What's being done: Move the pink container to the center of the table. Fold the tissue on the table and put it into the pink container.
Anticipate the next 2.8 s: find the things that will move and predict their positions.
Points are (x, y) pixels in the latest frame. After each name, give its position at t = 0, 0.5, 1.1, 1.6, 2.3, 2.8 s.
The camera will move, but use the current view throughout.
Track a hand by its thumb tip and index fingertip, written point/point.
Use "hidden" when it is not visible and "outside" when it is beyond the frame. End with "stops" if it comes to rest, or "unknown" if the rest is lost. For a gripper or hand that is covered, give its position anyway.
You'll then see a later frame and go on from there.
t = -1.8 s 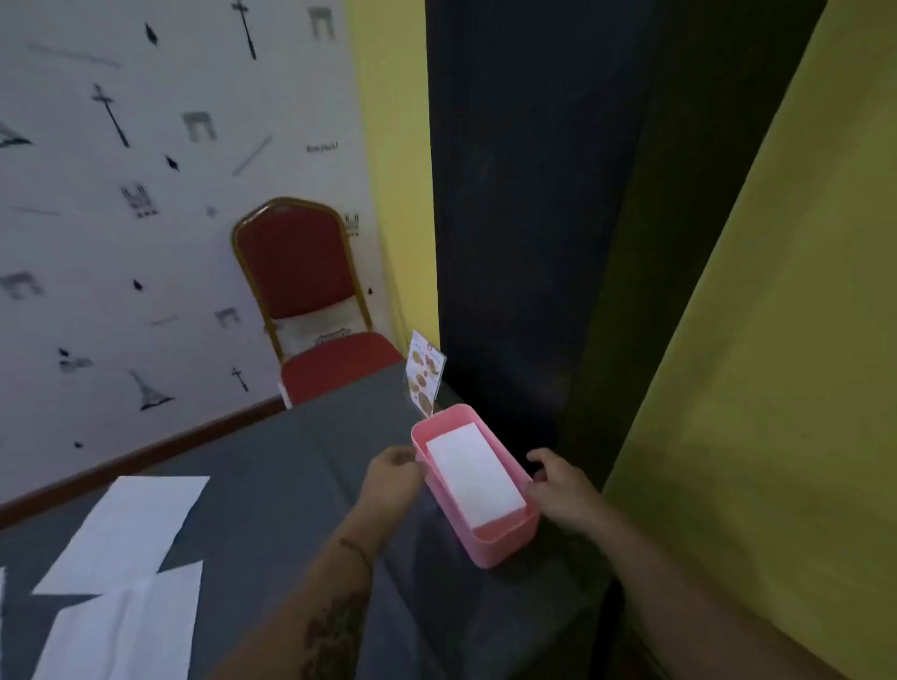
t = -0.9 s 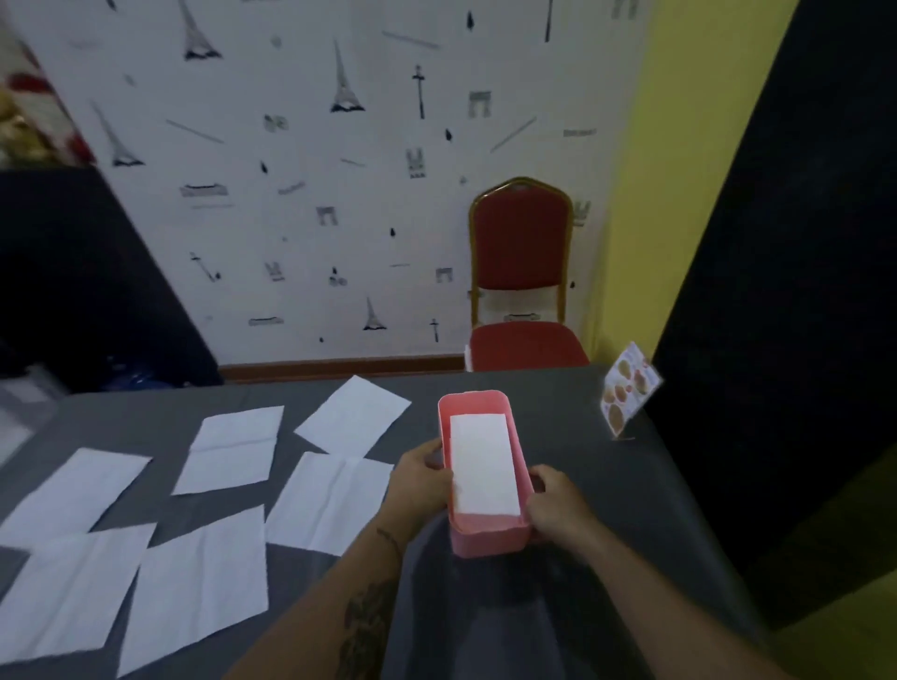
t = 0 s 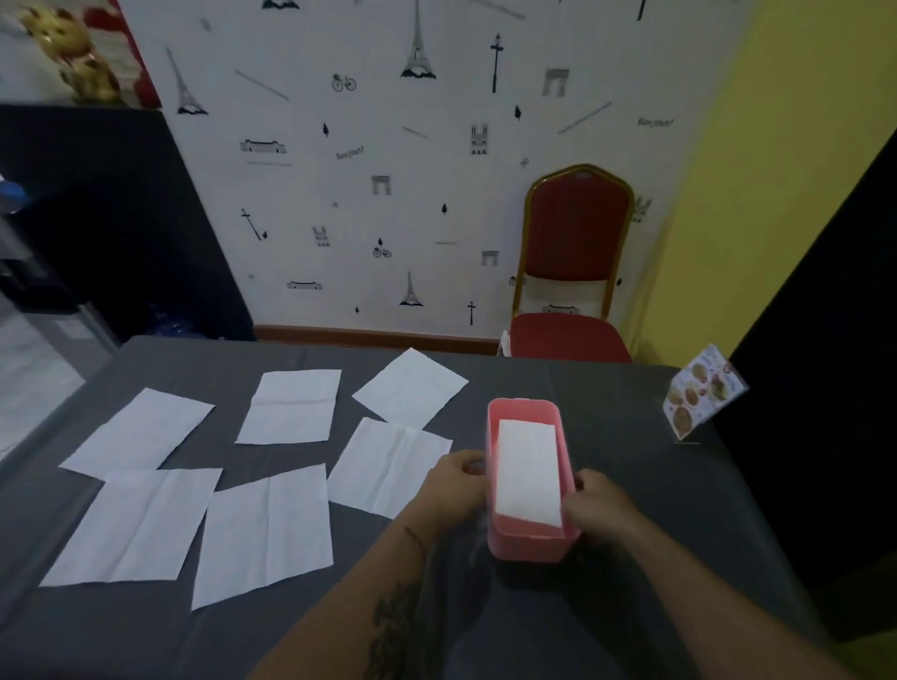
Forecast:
white paper tissue: (388, 467) (388, 467) (386, 467) (382, 435) (360, 461) (365, 452)
left hand: (494, 481)/(492, 460) (381, 467)/(387, 448) (398, 507)/(408, 475) (350, 447)/(353, 448) (355, 476)/(347, 459) (364, 481)/(359, 480)
right hand: (563, 504)/(565, 489) (434, 456)/(436, 426) (434, 449)/(440, 433) (435, 408)/(429, 399) (388, 471)/(378, 437) (404, 464)/(400, 437)

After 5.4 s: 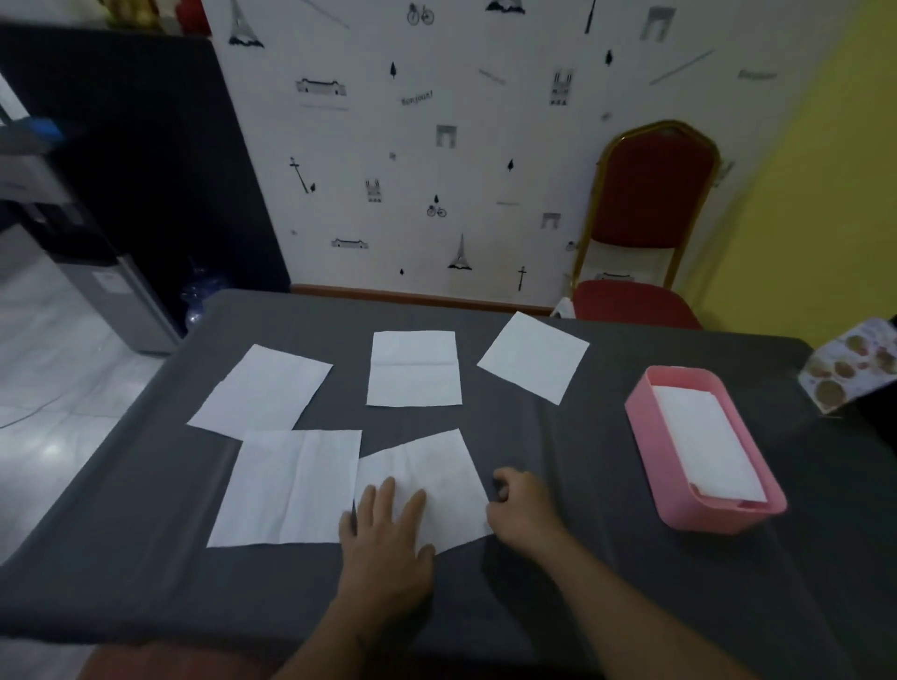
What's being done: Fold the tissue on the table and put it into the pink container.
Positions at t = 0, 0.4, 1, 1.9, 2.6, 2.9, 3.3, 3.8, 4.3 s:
white paper tissue: (423, 491) (423, 495) (431, 494) (448, 482) (448, 504) (451, 502) (463, 492) (542, 479) (724, 446)
left hand: (436, 537)/(424, 484) (442, 548)/(431, 488) (474, 547)/(437, 497) (417, 517)/(423, 540) (454, 561)/(441, 520) (451, 548)/(444, 532) (449, 537)/(446, 528) (504, 480)/(509, 427) (707, 426)/(686, 389)
right hand: (493, 512)/(489, 483) (472, 512)/(470, 499) (492, 501)/(481, 481) (509, 494)/(497, 465) (503, 514)/(487, 483) (505, 516)/(488, 485) (493, 481)/(497, 490) (567, 463)/(565, 447) (759, 424)/(746, 389)

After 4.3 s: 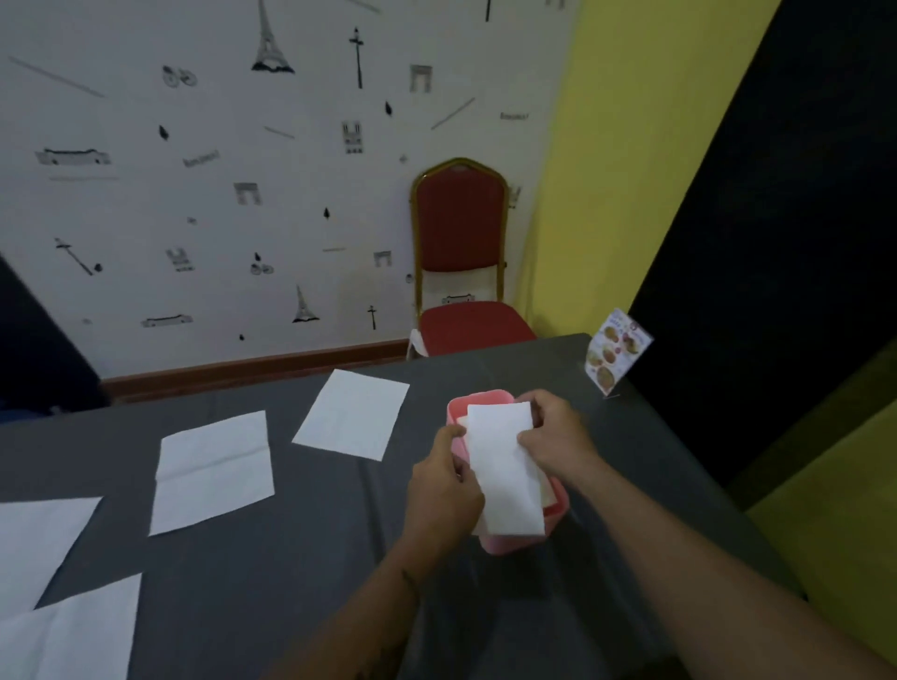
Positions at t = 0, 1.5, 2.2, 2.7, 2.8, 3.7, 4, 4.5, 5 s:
white paper tissue: (352, 414) (352, 414) (357, 407) (352, 404) (340, 407) (329, 453) (329, 454) (357, 452) (449, 459)
left hand: (481, 459)/(463, 425) (344, 481)/(345, 457) (326, 446)/(327, 419) (327, 420)/(335, 418) (321, 421)/(330, 415) (324, 482)/(322, 461) (320, 471)/(318, 466) (335, 453)/(334, 423) (434, 425)/(446, 421)
right hand: (528, 440)/(514, 409) (385, 450)/(383, 413) (369, 455)/(368, 432) (357, 453)/(364, 426) (369, 445)/(369, 430) (364, 462)/(364, 429) (365, 450)/(374, 423) (380, 422)/(381, 384) (475, 440)/(473, 408)

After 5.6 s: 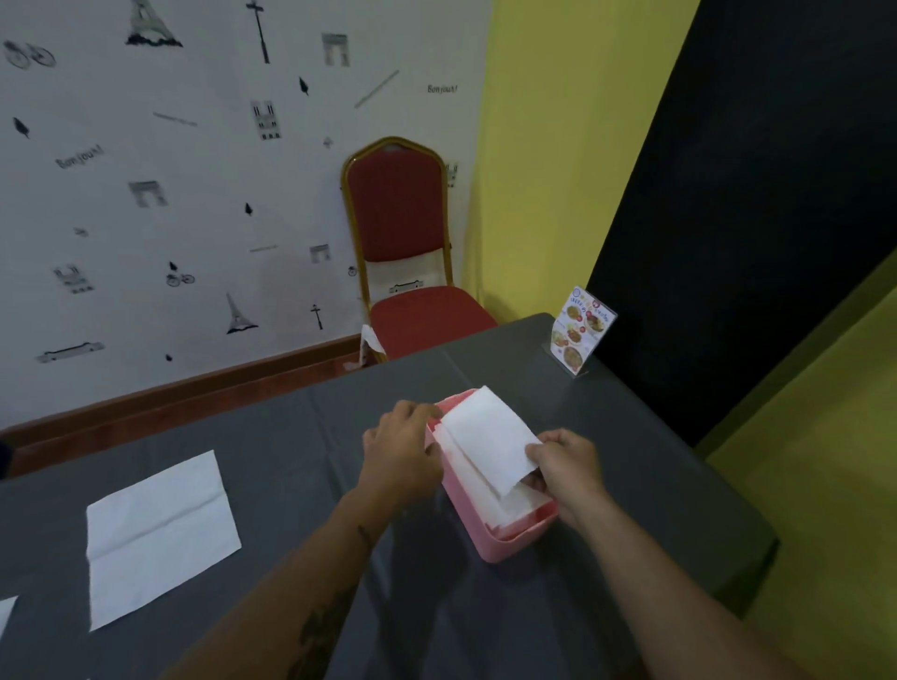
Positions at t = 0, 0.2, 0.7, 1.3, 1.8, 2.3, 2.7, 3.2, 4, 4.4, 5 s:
white paper tissue: (489, 440) (492, 453) (485, 455) (481, 454) (493, 463) stops
white paper tissue: (158, 537) (158, 537) (158, 537) (158, 537) (158, 537) (158, 537) (159, 528) (154, 535) (188, 590) (203, 595) (277, 537)
left hand: (444, 443)/(444, 409) (471, 470)/(472, 435) (474, 477)/(473, 459) (432, 494)/(443, 453) (285, 525)/(298, 492) (145, 610)/(141, 557) (124, 600)/(129, 588) (114, 570)/(120, 573) (205, 621)/(193, 597) (176, 622)/(174, 614) (241, 554)/(247, 531)
right hand: (532, 456)/(527, 448) (535, 477)/(530, 470) (496, 496)/(496, 479) (475, 481)/(473, 440) (349, 489)/(347, 440) (240, 564)/(219, 520) (234, 565)/(210, 534) (203, 551)/(197, 540) (254, 572)/(238, 531) (245, 544)/(240, 517) (305, 518)/(302, 515)

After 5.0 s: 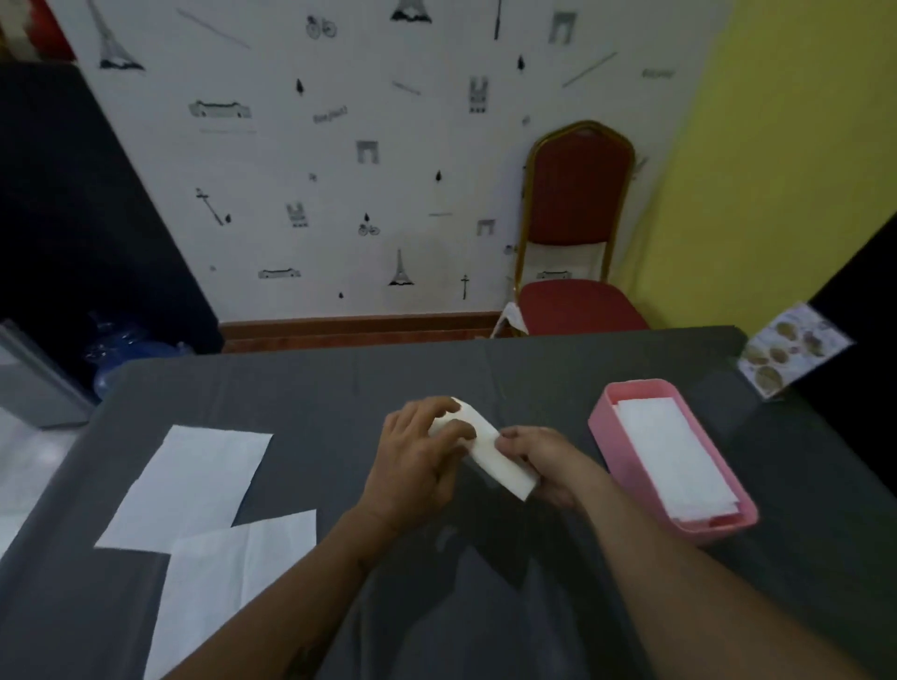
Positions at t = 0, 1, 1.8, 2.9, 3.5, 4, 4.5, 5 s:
white paper tissue: (486, 449) (679, 450) (674, 454) (670, 461) stops
white paper tissue: (231, 589) (231, 589) (231, 589) (249, 592) (284, 548) (248, 576) (260, 569) (263, 567)
left hand: (460, 451)/(467, 435) (662, 445)/(651, 417) (661, 447)/(655, 430) (297, 654)/(280, 581) (248, 571)/(252, 586) (183, 637)/(149, 595) (239, 615)/(239, 610) (237, 622)/(238, 623)
right hand: (496, 444)/(490, 443) (711, 444)/(708, 423) (679, 473)/(671, 436) (340, 588)/(336, 539) (354, 559)/(339, 504) (315, 590)/(304, 532) (321, 587)/(310, 532) (320, 564)/(312, 569)

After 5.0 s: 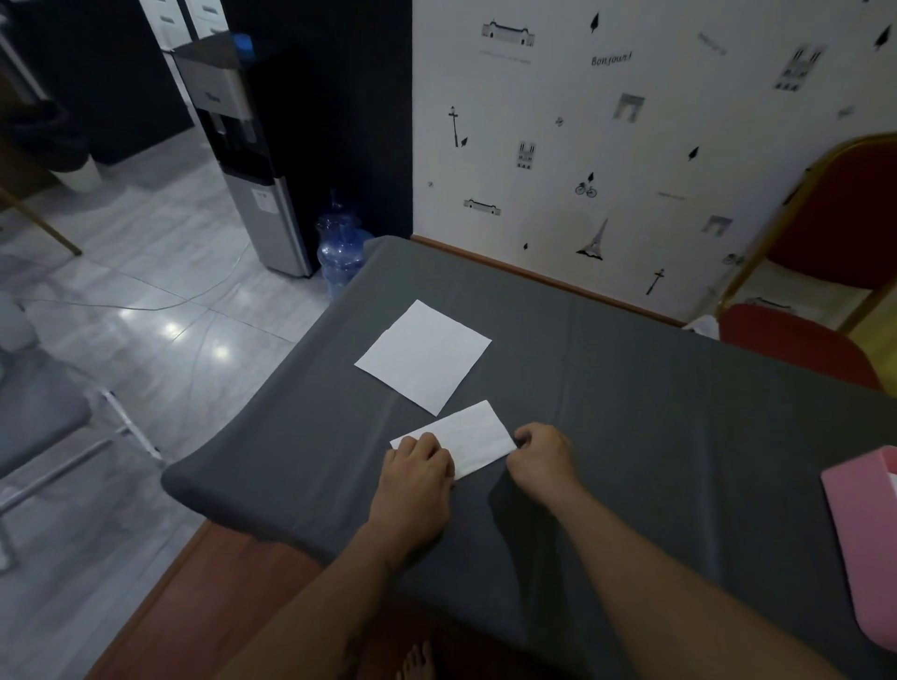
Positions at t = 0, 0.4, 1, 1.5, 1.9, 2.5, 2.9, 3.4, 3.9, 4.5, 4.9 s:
white paper tissue: (455, 443) (477, 435) (660, 491) outside outside (877, 540) outside outside hidden hidden hidden
left hand: (449, 472)/(446, 473) (460, 455)/(458, 456) (680, 436)/(692, 380) outside outside outside (757, 436)/(761, 425) (495, 378)/(506, 366) (412, 386)/(424, 366) (410, 390)/(422, 367) (389, 377)/(409, 358)
right hand: (522, 464)/(516, 464) (511, 427)/(513, 440) (709, 463)/(700, 438) outside outside outside (843, 458)/(841, 416) (594, 399)/(595, 369) (529, 404)/(526, 377) (499, 412)/(494, 385) (486, 408)/(480, 382)

